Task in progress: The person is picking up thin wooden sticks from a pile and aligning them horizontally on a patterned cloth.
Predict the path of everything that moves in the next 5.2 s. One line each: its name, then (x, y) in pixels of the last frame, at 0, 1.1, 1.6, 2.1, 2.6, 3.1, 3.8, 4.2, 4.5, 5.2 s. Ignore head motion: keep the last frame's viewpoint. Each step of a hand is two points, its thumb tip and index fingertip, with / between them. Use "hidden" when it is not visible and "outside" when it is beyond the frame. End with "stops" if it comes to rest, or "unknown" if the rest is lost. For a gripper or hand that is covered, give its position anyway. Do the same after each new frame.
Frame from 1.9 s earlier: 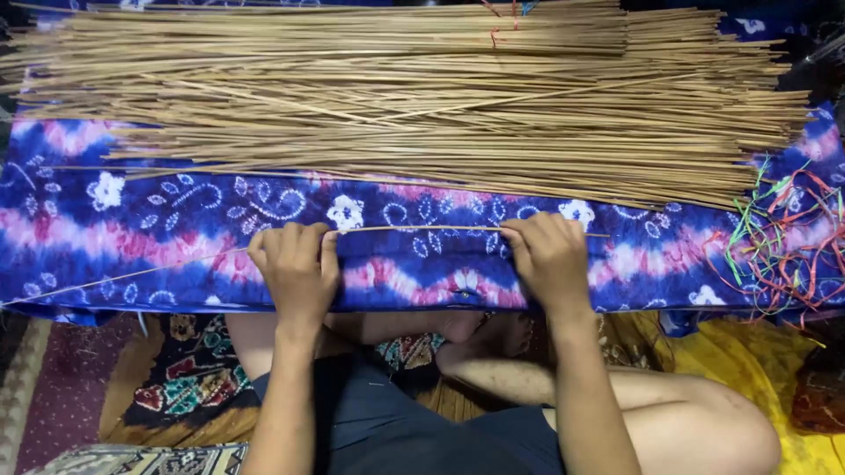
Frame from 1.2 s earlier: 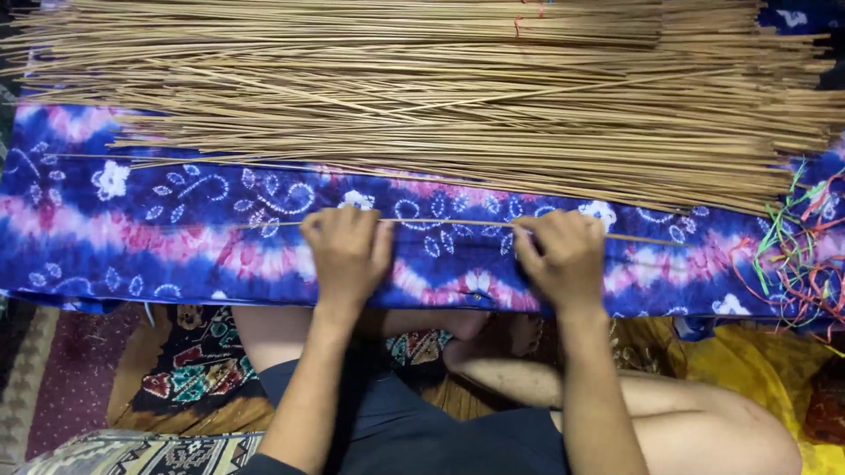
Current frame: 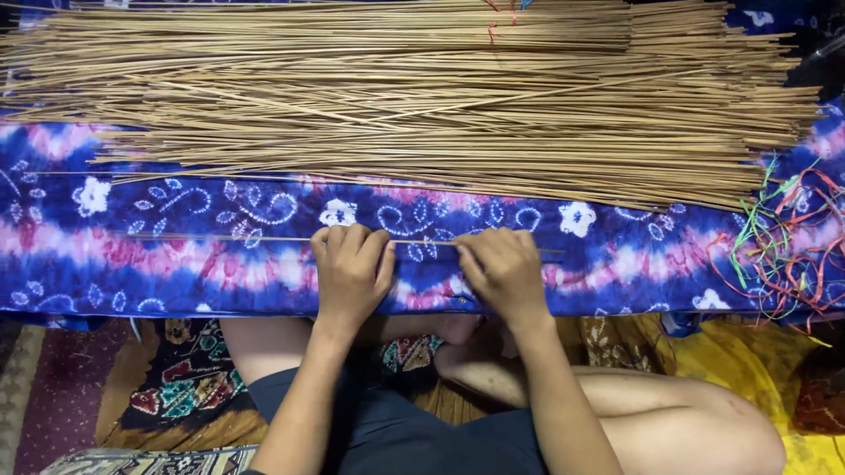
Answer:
thin wooden stick: (403, 241) (422, 249) (437, 229) (424, 243) (387, 232) (420, 250) (403, 249) (407, 251) (412, 239) (362, 237)
left hand: (392, 239)/(387, 238) (393, 245)/(390, 244) (376, 232)/(375, 234) (391, 241)/(391, 238) (366, 231)/(359, 229) (409, 244)/(404, 245) (387, 251)/(370, 258) (373, 252)/(366, 252) (332, 247)/(326, 248) (327, 244)/(326, 243)
right hand: (461, 245)/(460, 243) (461, 253)/(460, 250) (496, 227)/(492, 226) (453, 245)/(451, 239) (492, 232)/(490, 230) (457, 250)/(456, 248) (476, 246)/(465, 239) (459, 256)/(448, 248) (499, 242)/(488, 237) (510, 238)/(506, 234)

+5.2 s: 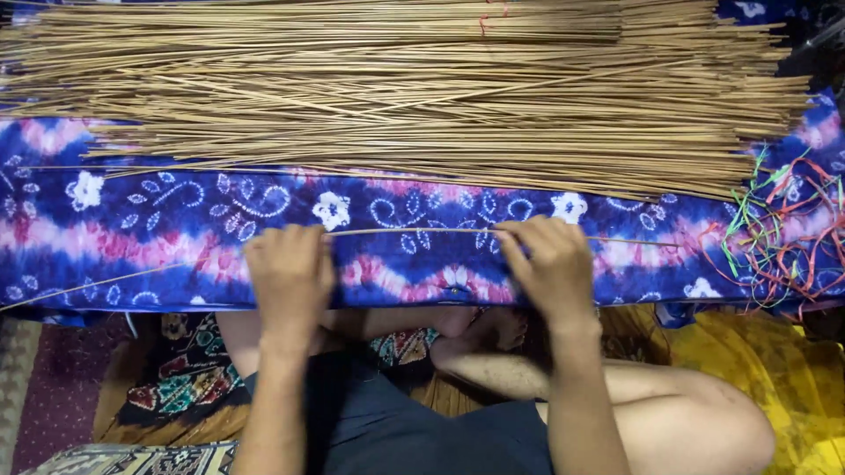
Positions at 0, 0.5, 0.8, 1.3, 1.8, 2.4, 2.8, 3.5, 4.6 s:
thin wooden stick: (359, 232) (395, 246) (375, 232) (390, 247) (421, 261) (407, 244) (410, 244) (402, 251) (358, 243)
left hand: (325, 239)/(323, 238) (373, 247)/(370, 242) (347, 232)/(341, 229) (374, 246)/(370, 245) (411, 261)/(401, 261) (352, 249)/(335, 249) (347, 250)/(340, 250) (363, 253)/(358, 250) (344, 240)/(325, 249)
right hand: (504, 233)/(500, 229) (475, 253)/(470, 247) (498, 242)/(490, 236) (501, 238)/(499, 236) (471, 262)/(467, 258) (499, 248)/(495, 244) (498, 247)/(491, 243) (465, 250)/(461, 247) (479, 240)/(480, 238)

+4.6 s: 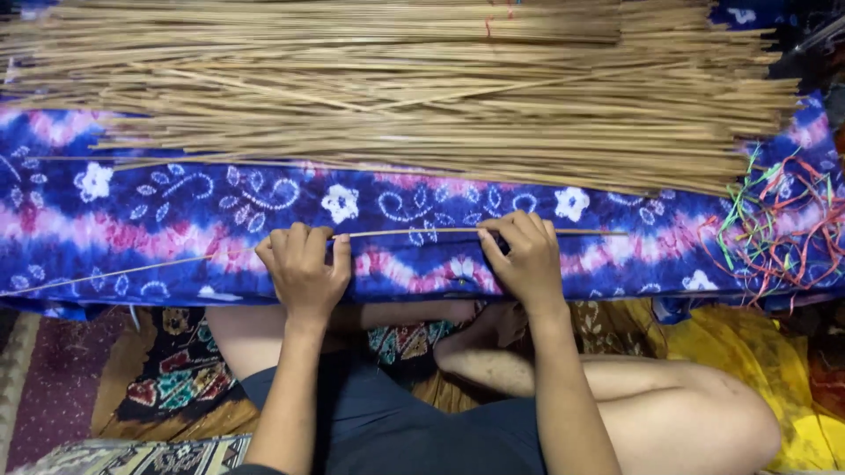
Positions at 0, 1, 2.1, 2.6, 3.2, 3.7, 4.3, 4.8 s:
thin wooden stick: (363, 234) (353, 244) (361, 236) (410, 243) (410, 236) (432, 258) (389, 250) (397, 255)
left hand: (349, 230)/(330, 239) (326, 234)/(321, 253) (350, 231)/(329, 240) (404, 244)/(378, 250) (407, 239)/(392, 233) (425, 260)/(422, 251) (378, 252)/(370, 247) (384, 255)/(372, 255)
right hand: (481, 231)/(483, 229) (480, 233)/(484, 228) (478, 229)/(478, 226) (476, 237)/(475, 236) (481, 231)/(480, 229) (475, 261)/(464, 251) (498, 255)/(490, 247) (463, 258)/(457, 249)

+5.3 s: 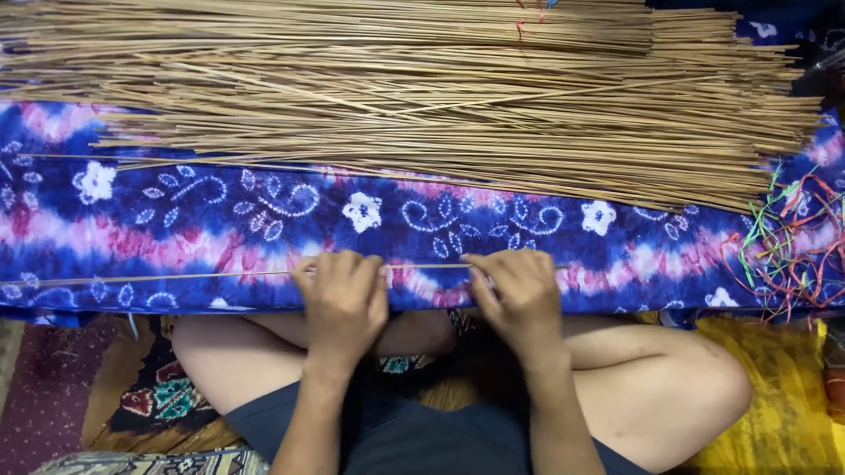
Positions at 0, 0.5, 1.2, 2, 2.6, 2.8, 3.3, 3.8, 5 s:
thin wooden stick: (399, 267) (394, 267) (397, 265) (415, 265) (385, 243) (433, 257) (407, 244) (436, 223) (421, 210)
left hand: (385, 270)/(381, 263) (385, 268)/(373, 266) (379, 264)/(362, 266) (406, 265)/(395, 261) (372, 245)/(354, 247) (424, 260)/(410, 262) (398, 243)/(384, 250) (434, 221)/(409, 230) (406, 214)/(402, 208)
right hand: (475, 269)/(468, 261) (483, 269)/(481, 265) (495, 274)/(488, 270) (494, 271)/(488, 264) (512, 252)/(505, 246) (467, 266)/(457, 257) (463, 246)/(456, 241) (487, 225)/(481, 221) (510, 211)/(508, 206)

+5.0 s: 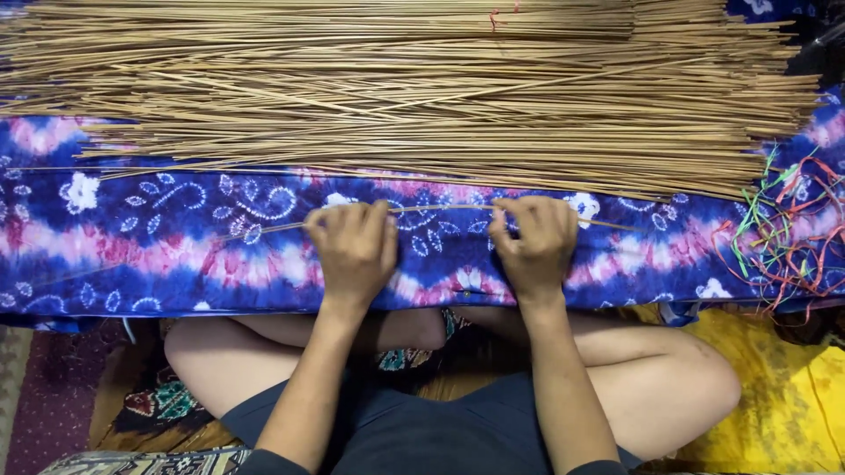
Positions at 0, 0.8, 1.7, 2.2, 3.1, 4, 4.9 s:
thin wooden stick: (407, 208) (421, 229) (405, 227) (396, 214) (392, 218) (353, 215) (356, 233)
left hand: (392, 213)/(387, 207) (407, 224)/(404, 223) (390, 224)/(380, 218) (376, 213)/(366, 211) (377, 216)/(369, 213) (326, 219)/(313, 215) (276, 238)/(264, 243)
right hand: (499, 208)/(496, 203) (473, 227)/(473, 226) (479, 224)/(469, 221) (485, 213)/(480, 207) (476, 212)/(473, 204) (511, 208)/(507, 202) (518, 241)/(517, 235)

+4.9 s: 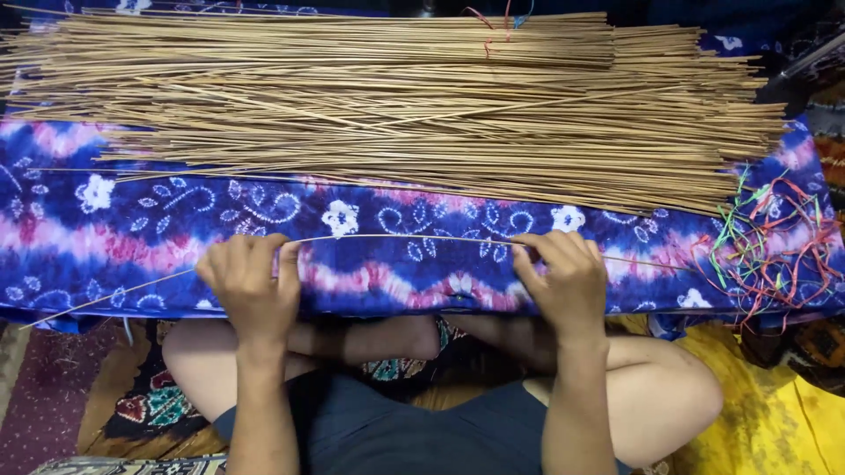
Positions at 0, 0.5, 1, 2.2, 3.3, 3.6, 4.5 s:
thin wooden stick: (370, 236) (374, 258) (396, 268) (380, 260) (417, 259) (361, 262) (368, 270)
left hand: (296, 238)/(285, 243) (359, 255)/(350, 254) (387, 270)/(379, 264) (346, 262)/(341, 262) (327, 263)/(318, 261) (341, 267)/(333, 262) (358, 269)/(338, 270)
right hand: (516, 247)/(516, 242) (514, 264)/(508, 257) (486, 268)/(480, 261) (514, 272)/(507, 266) (507, 264)/(502, 262) (506, 268)/(502, 262) (511, 271)/(511, 268)

